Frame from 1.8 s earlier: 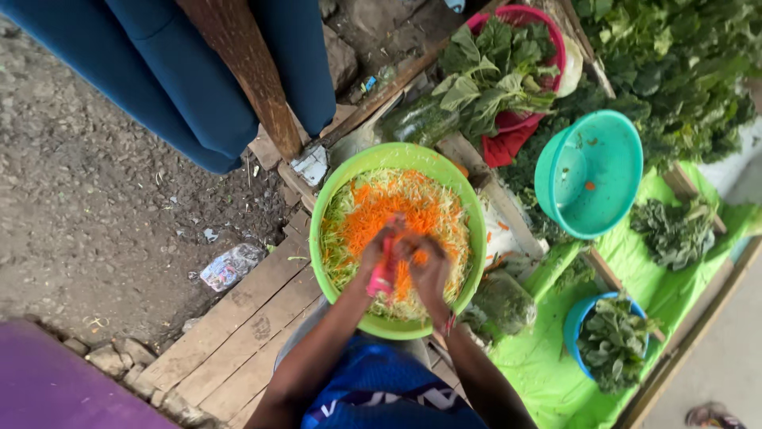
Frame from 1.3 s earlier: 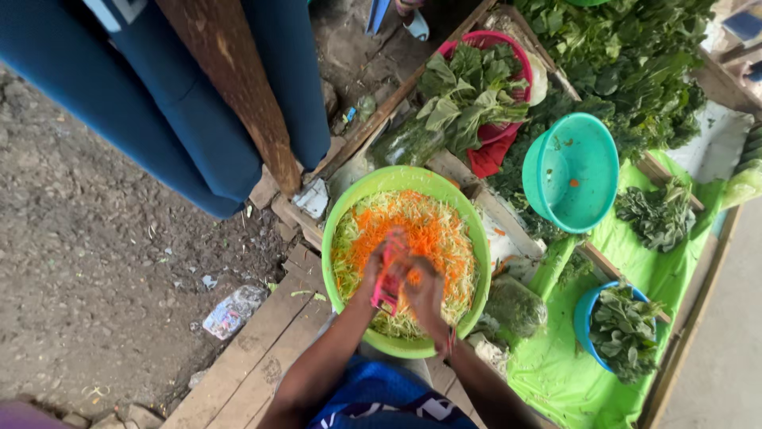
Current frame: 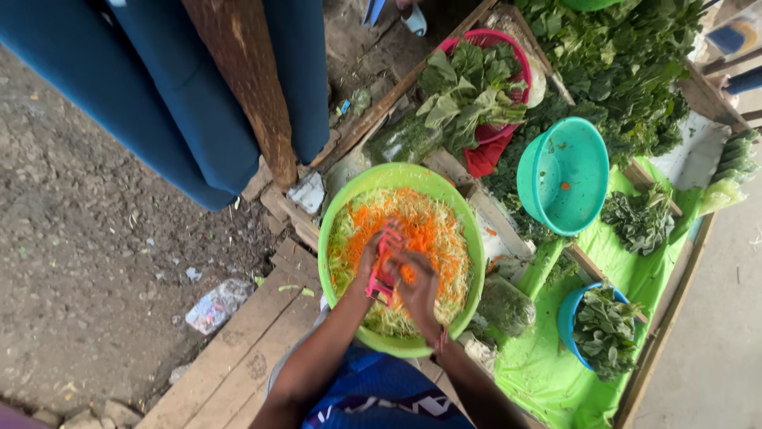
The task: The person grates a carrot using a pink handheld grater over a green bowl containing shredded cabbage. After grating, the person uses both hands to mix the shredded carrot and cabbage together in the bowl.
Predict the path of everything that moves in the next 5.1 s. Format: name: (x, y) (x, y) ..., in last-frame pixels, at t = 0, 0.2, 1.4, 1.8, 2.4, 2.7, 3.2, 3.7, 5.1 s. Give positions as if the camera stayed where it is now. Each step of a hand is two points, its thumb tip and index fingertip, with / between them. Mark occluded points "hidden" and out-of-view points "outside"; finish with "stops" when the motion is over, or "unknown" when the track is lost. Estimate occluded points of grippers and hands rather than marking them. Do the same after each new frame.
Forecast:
pink handheld grater: (383, 267) (395, 280) (385, 265) (392, 270) (386, 261) (381, 262) (383, 263) (377, 255) (378, 243)
carrot piece: (406, 273) (421, 254) (405, 266) (414, 251) (440, 223) (416, 242) (407, 260) (405, 264) (403, 252)
left hand: (382, 238)/(400, 235) (393, 241)/(405, 239) (388, 228)/(398, 227) (392, 235)/(402, 232) (386, 232)/(396, 227) (379, 227)/(390, 220) (388, 226)/(401, 218) (384, 220)/(398, 222) (386, 207)/(398, 207)
right hand: (391, 265)/(394, 256) (408, 250)/(413, 238) (393, 263)/(397, 251) (401, 242)/(404, 230) (452, 226)/(447, 219) (429, 247)/(424, 236) (398, 261)/(406, 242) (401, 264)/(396, 246) (401, 243)/(396, 233)

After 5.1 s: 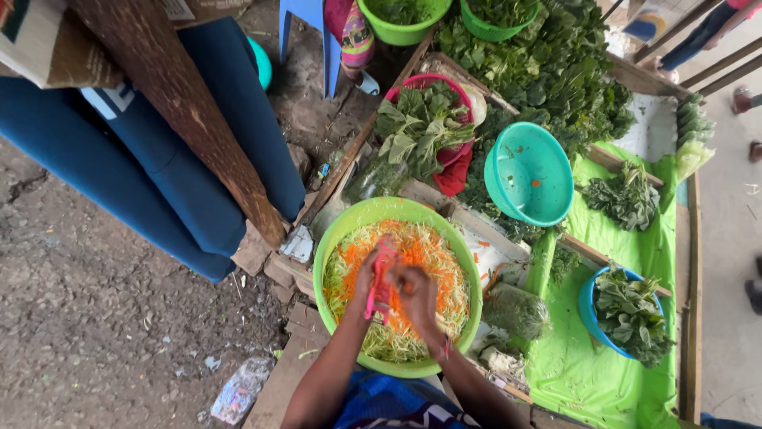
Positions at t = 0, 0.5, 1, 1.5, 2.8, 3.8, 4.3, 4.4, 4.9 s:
pink handheld grater: (381, 284) (385, 305) (374, 291) (371, 293) (392, 309) (387, 307) (389, 314) (390, 307) (392, 305)
carrot piece: (404, 285) (403, 285) (387, 288) (380, 277) (404, 245) (416, 289) (411, 290) (408, 279) (411, 281)
left hand: (380, 248)/(392, 246) (381, 269)/(392, 267) (371, 259)/(380, 255) (359, 266)/(367, 257) (371, 278)/(375, 264) (365, 277)/(373, 269) (367, 279)/(372, 266) (370, 273)/(377, 263) (371, 274)/(376, 263)
right hand: (399, 277)/(392, 268) (392, 278)/(395, 265) (380, 289)/(379, 278) (372, 277)/(371, 268) (403, 245)/(398, 230) (397, 287)/(395, 274) (401, 289)/(396, 279) (394, 279)/(398, 273) (391, 278)/(391, 272)

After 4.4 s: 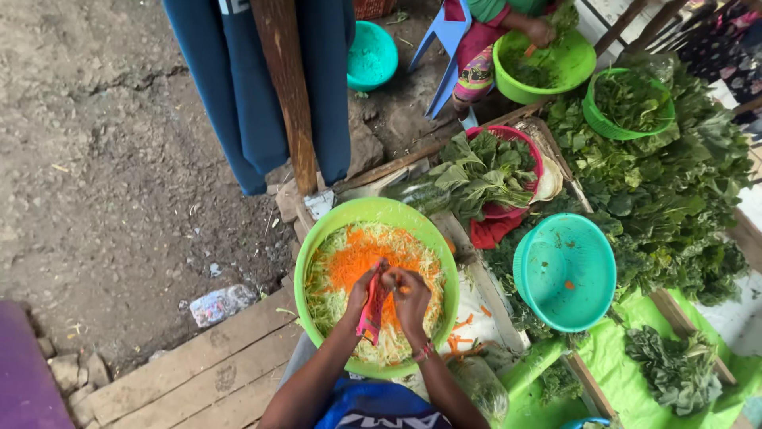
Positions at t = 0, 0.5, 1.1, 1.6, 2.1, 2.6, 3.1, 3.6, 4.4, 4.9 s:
carrot piece: (399, 286) (400, 288) (398, 295) (393, 290) (410, 274) (410, 264) (398, 269) (392, 281) (393, 286) (392, 293)
right hand: (387, 279)/(394, 276) (384, 275)/(388, 271) (381, 284)/(388, 276) (375, 279)/(380, 271) (397, 264)/(404, 256) (426, 267)/(415, 258) (407, 278)/(407, 262) (387, 276)/(386, 267) (382, 284)/(383, 266) (378, 286)/(375, 277)

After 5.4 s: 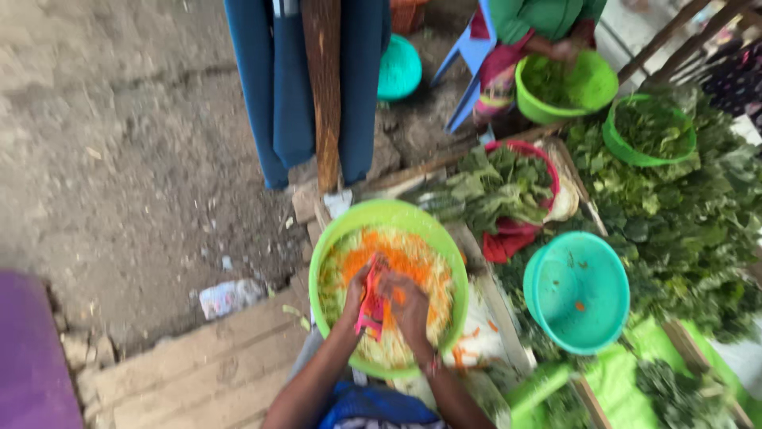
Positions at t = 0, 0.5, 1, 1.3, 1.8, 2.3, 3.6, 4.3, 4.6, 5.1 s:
pink handheld grater: (373, 299) (376, 303) (373, 302) (371, 301) (371, 310) (373, 318) (377, 323) (376, 321) stops
carrot piece: (398, 294) (404, 284) (396, 292) (395, 291) (394, 305) (397, 313) (394, 313) (397, 310) (399, 309) (401, 298)
left hand: (370, 264)/(383, 258) (373, 268)/(386, 269) (367, 270)/(381, 268) (365, 271)/(380, 269) (363, 272)/(376, 274) (371, 281)/(384, 283) (371, 288)/(381, 288) (371, 286)/(383, 288) (369, 289)/(380, 292) (363, 286)/(375, 283)
right hand: (389, 292)/(388, 275) (390, 275)/(395, 262) (380, 284)/(385, 271) (379, 283)/(384, 269) (376, 294)/(382, 282) (383, 303)/(386, 291) (382, 307)/(387, 296) (385, 300)/(388, 291) (383, 300)/(388, 290) (408, 300)/(407, 291)

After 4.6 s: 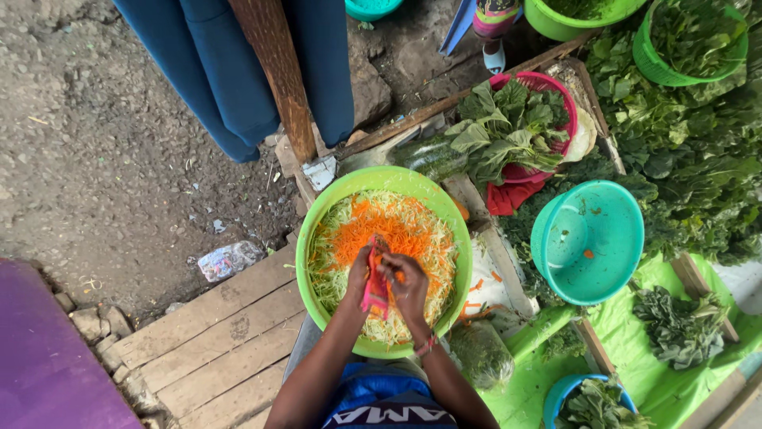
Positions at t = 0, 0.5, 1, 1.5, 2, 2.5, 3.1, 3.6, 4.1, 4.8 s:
carrot piece: (398, 275) (400, 262) (402, 272) (405, 277) (397, 282) (403, 276) (444, 220) (438, 242) (407, 270) (407, 265)
left hand: (367, 246)/(379, 249) (360, 244)/(373, 239) (369, 252)/(379, 245) (371, 251)/(387, 248) (371, 245)/(386, 242) (374, 242)/(390, 241) (382, 247)/(398, 238) (365, 243)/(383, 237) (367, 244)/(383, 238) (371, 242)/(388, 242)
right hand: (380, 267)/(385, 255) (408, 264)/(407, 253) (401, 272)/(401, 261) (391, 260)/(391, 255) (385, 271)/(386, 263) (392, 266)/(394, 259) (451, 225)/(453, 217) (445, 249)/(441, 235) (388, 263)/(388, 256) (390, 258)/(390, 254)

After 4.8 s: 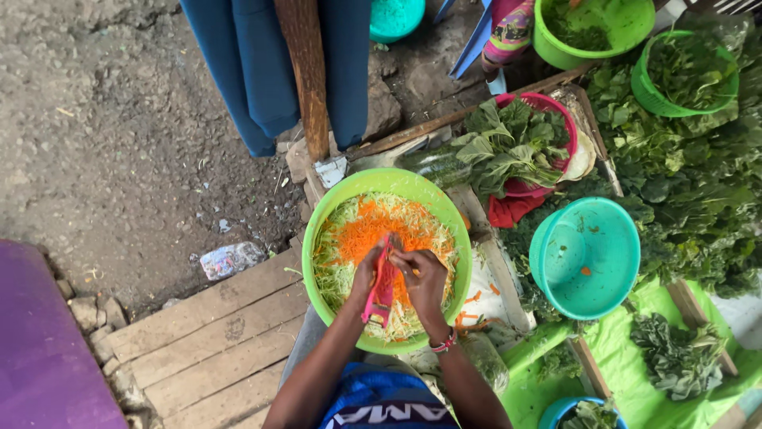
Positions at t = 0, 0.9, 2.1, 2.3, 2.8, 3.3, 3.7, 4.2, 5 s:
carrot piece: (410, 268) (432, 245) (409, 275) (414, 269) (422, 266) (428, 253) (408, 280) (406, 279) (408, 273)
right hand: (393, 261)/(394, 257) (439, 249)/(437, 229) (396, 267)/(400, 259) (402, 261)/(406, 253) (409, 252)/(415, 241) (439, 254)/(436, 247) (394, 267)/(395, 258) (390, 268)/(395, 261) (396, 264)/(401, 262)

